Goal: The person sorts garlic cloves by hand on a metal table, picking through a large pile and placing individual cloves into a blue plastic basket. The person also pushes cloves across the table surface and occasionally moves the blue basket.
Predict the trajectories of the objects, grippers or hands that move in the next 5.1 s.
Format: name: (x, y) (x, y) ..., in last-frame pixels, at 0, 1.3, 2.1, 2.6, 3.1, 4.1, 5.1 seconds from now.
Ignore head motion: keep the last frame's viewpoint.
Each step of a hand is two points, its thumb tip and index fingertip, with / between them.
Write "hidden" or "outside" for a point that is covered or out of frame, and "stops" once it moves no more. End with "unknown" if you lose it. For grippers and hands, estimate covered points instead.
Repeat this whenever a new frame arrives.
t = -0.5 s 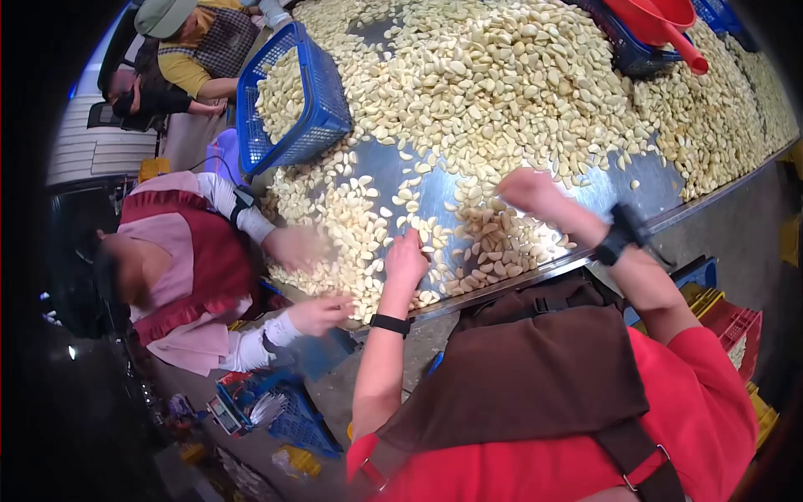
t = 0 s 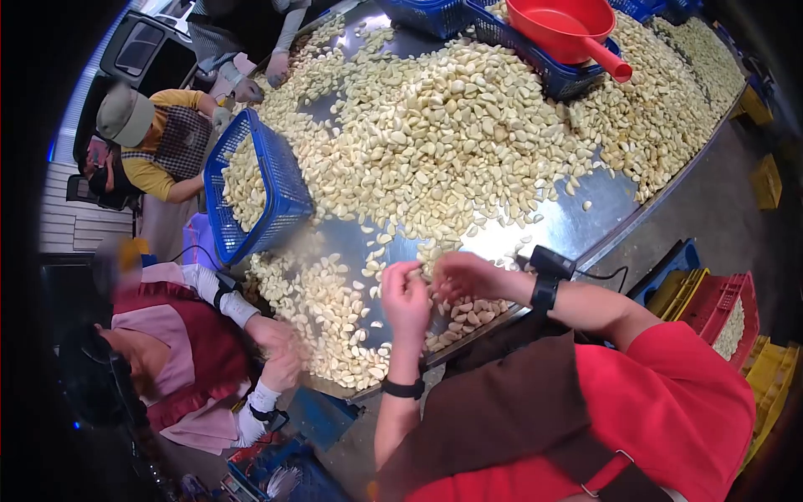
pale garlic clove: hidden hidden hidden (471, 175) (433, 253) hidden hidden
pale garlic clove: hidden hidden hidden hidden hidden (526, 269) (424, 278)
pale garlic clove: hidden hidden (387, 245) (372, 282) hidden hidden hidden
left hand: (415, 276)/(416, 264) (443, 339)/(441, 333) (387, 254)/(385, 247) (375, 288)/(373, 289) (433, 259)/(429, 258) (334, 307)/(326, 302) (430, 280)/(421, 283)
right hand: (444, 264)/(440, 277) (446, 205)/(449, 206) (438, 213)/(435, 212) (475, 164)/(470, 165) (422, 238)/(430, 247) (524, 279)/(539, 276) (423, 278)/(431, 275)

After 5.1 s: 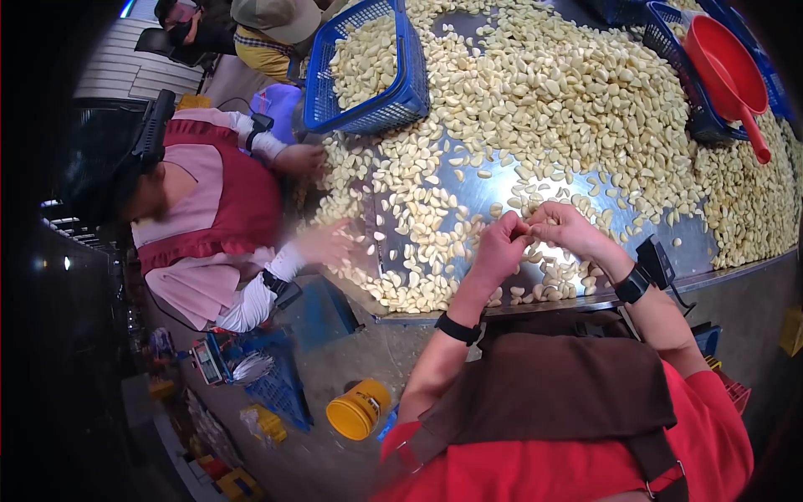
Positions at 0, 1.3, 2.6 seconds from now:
left hand: (531, 235)/(523, 233) (545, 275)/(523, 288) (487, 291)/(483, 289)
right hand: (531, 229)/(537, 230) (590, 251)/(592, 249) (628, 267)/(630, 272)

